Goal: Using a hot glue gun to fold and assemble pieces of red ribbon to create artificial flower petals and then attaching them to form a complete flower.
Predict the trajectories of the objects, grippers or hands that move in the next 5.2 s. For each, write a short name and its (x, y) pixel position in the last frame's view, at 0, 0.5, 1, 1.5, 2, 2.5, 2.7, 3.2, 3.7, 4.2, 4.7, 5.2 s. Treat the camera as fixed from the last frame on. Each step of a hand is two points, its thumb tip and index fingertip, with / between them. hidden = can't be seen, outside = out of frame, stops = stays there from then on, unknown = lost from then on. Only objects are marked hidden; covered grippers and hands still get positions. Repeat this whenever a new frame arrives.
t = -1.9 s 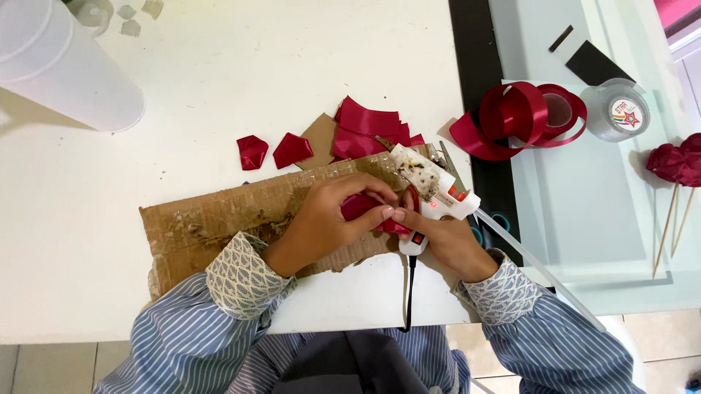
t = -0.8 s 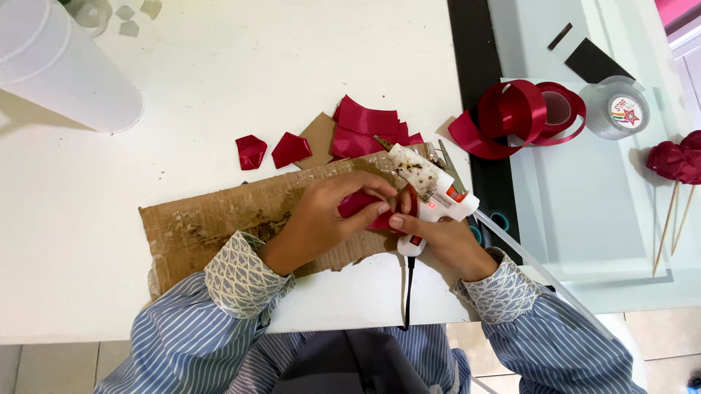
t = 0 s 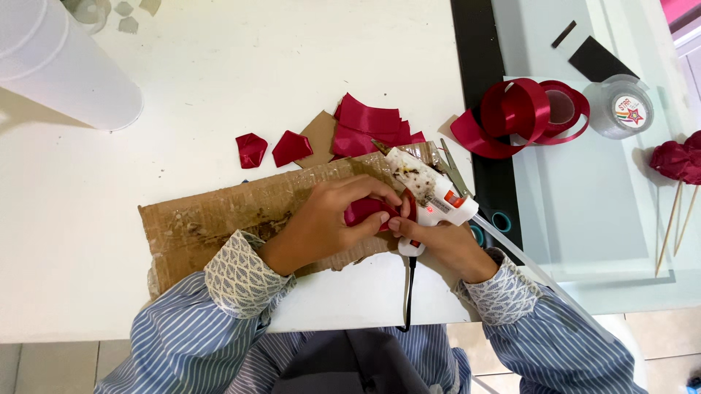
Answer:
white hot glue gun: (433, 194) (433, 192) (445, 184) (442, 190) (446, 197) (438, 198) stops
red satin ribbon piece: (369, 211) (368, 210) (363, 195) (367, 219) (341, 191) (340, 193) stops
left hand: (389, 214)/(399, 198) (388, 215)/(399, 193) (374, 197)/(384, 181) (386, 204)/(387, 204) (353, 157)/(356, 158) stops
right hand: (389, 223)/(397, 216) (383, 223)/(394, 208) (397, 202)/(409, 204) (390, 209)/(405, 211) (419, 211)/(420, 233) (408, 211)/(414, 237) (407, 211)/(415, 239) stops

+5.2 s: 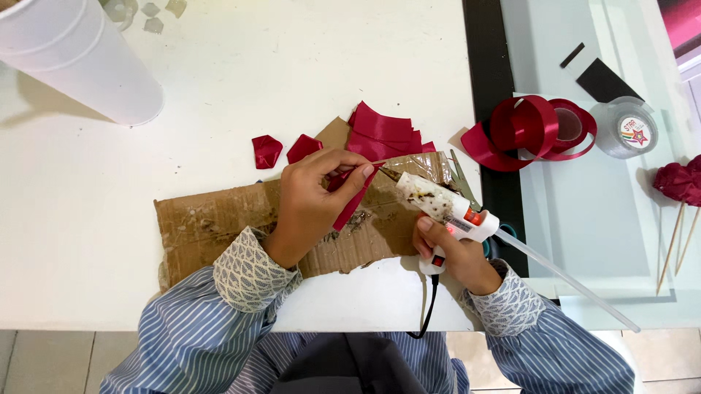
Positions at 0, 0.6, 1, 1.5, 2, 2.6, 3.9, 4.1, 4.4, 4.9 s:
white hot glue gun: (449, 210) (447, 208) (453, 207) (454, 212) (451, 206) (460, 189) (438, 197) stops
red satin ribbon piece: (353, 201) (352, 200) (351, 200) (352, 200) (351, 201) (383, 238) (379, 225) (376, 223) (372, 235) (375, 226)
left hand: (368, 166)/(367, 167) (366, 166)/(366, 164) (367, 165)/(367, 166) (369, 165)/(371, 168) (366, 163)/(370, 167) (409, 219)/(412, 216) (401, 224)/(407, 217) (401, 227)/(404, 218) (399, 225)/(403, 220) (406, 233)/(412, 217)
right hand: (417, 215)/(427, 248) (416, 215)/(428, 248) (423, 218)/(428, 243) (420, 226)/(427, 249) (418, 222)/(424, 246) (416, 211)/(427, 212) (409, 229)/(406, 217) (409, 235)/(404, 217) (400, 240)/(406, 224) (403, 233)/(408, 226)

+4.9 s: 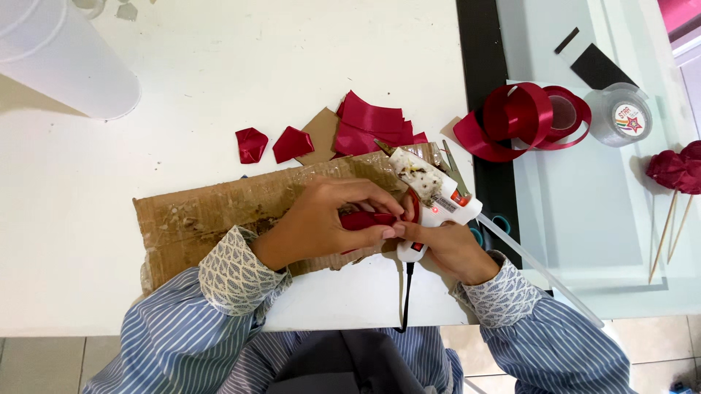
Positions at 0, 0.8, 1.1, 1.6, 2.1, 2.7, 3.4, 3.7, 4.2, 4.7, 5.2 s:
white hot glue gun: (434, 193) (432, 192) (430, 191) (432, 188) (434, 187) (433, 186) (466, 174) (463, 175) (450, 194) stops
red satin ribbon piece: (366, 222) (368, 220) (365, 225) (367, 235) (369, 231) (368, 215) (389, 192) (360, 172) (366, 173) (367, 175) (370, 182)
left hand: (397, 229)/(403, 212) (389, 231)/(410, 172) (389, 231)/(409, 182) (386, 219)/(406, 176) (387, 222)/(404, 177) (386, 225)/(402, 180) (399, 236)/(395, 192) (366, 181)/(366, 165) (365, 175)/(363, 157) (366, 173)/(361, 146) (371, 180)/(371, 151)
right hand: (395, 228)/(400, 221) (391, 222)/(392, 210) (390, 221)/(401, 216) (387, 219)/(403, 214) (388, 218)/(401, 209) (385, 217)/(400, 208) (421, 190)/(430, 184) (418, 194)/(427, 188) (425, 212)/(423, 225) (420, 214)/(418, 235) (421, 213)/(420, 233)

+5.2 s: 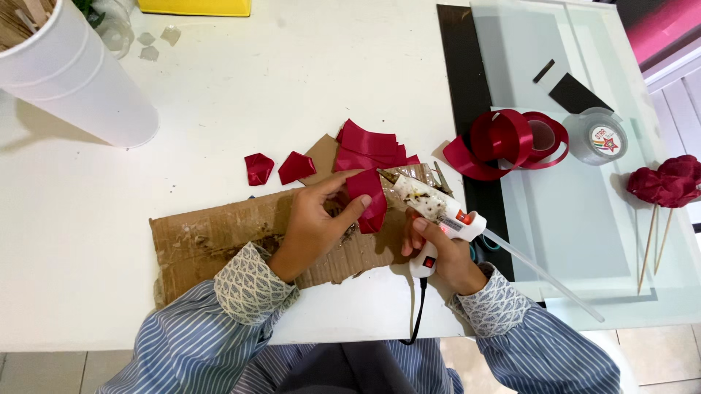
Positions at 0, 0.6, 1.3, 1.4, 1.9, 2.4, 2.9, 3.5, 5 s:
white hot glue gun: (439, 212) (441, 213) (440, 213) (440, 213) (443, 205) (452, 198) (441, 202) (433, 205) (428, 203)
red satin ribbon piece: (368, 199) (369, 200) (369, 200) (369, 200) (372, 202) (399, 249) (398, 245) (392, 250) (392, 247)
left hand: (369, 198)/(368, 172) (367, 199)/(367, 174) (367, 199)/(369, 176) (368, 201)/(369, 176) (370, 202)/(372, 177) (393, 250)/(397, 228) (387, 229)/(399, 225) (383, 236)/(397, 229) (378, 222)/(393, 227)
right hand: (416, 228)/(415, 247) (416, 225)/(419, 251) (416, 223)/(421, 251) (415, 224)/(421, 252) (419, 216)/(415, 239) (415, 218)/(424, 221) (406, 228)/(412, 223) (393, 239)/(400, 227) (395, 229)/(400, 228)

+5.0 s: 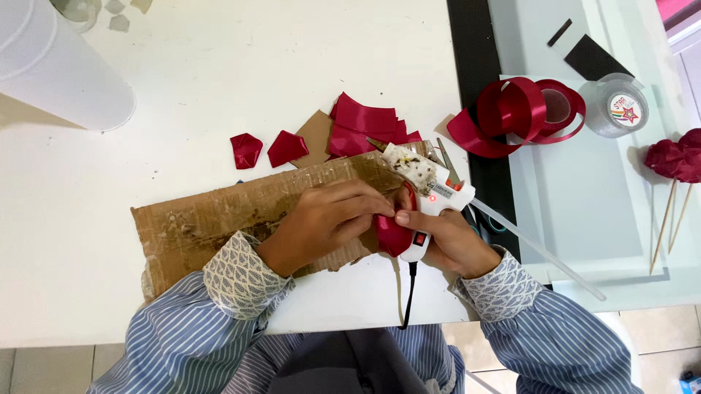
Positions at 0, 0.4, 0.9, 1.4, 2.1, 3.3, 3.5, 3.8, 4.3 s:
left hand: (375, 208)/(392, 214) (381, 204)/(390, 206) (381, 209)/(386, 187) (383, 219)/(388, 191) (384, 220)/(395, 196) (377, 226)/(395, 203) (379, 225)/(394, 200) (380, 229)/(393, 191) (378, 220)/(389, 184)
right hand: (394, 214)/(399, 212) (390, 220)/(398, 216) (386, 218)/(396, 212) (381, 228)/(392, 220) (379, 226)/(382, 203) (378, 233)/(384, 200) (378, 228)/(383, 200) (382, 231)/(389, 207) (388, 221)/(398, 210)

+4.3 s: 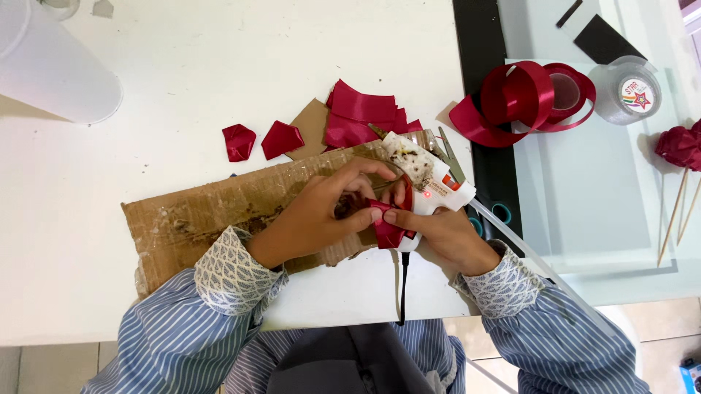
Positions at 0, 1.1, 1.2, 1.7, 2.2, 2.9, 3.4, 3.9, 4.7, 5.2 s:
white hot glue gun: (428, 180) (444, 175) (443, 182) (439, 189) (435, 192) (435, 191) (436, 191) (436, 192) (468, 179) (503, 168)
red satin ribbon piece: (388, 224) (356, 174) (352, 176) (356, 175) (352, 172) (353, 174) (354, 176) (354, 175) (353, 170) (329, 139)
left hand: (377, 213)/(389, 176) (348, 161)/(349, 152) (338, 157)/(343, 154) (355, 159)/(354, 150) (349, 156)/(349, 149) (355, 160)/(353, 153) (355, 162)/(355, 156) (355, 162)/(355, 156) (351, 157)/(350, 149) (305, 127)/(300, 110)
right hand: (387, 214)/(398, 202) (403, 189)/(405, 196) (417, 194)/(408, 205) (412, 210)/(402, 224) (408, 212)/(406, 236) (405, 207)/(409, 235) (404, 208)/(412, 238) (402, 207)/(412, 240) (435, 203)/(423, 210) (465, 190)/(461, 191)

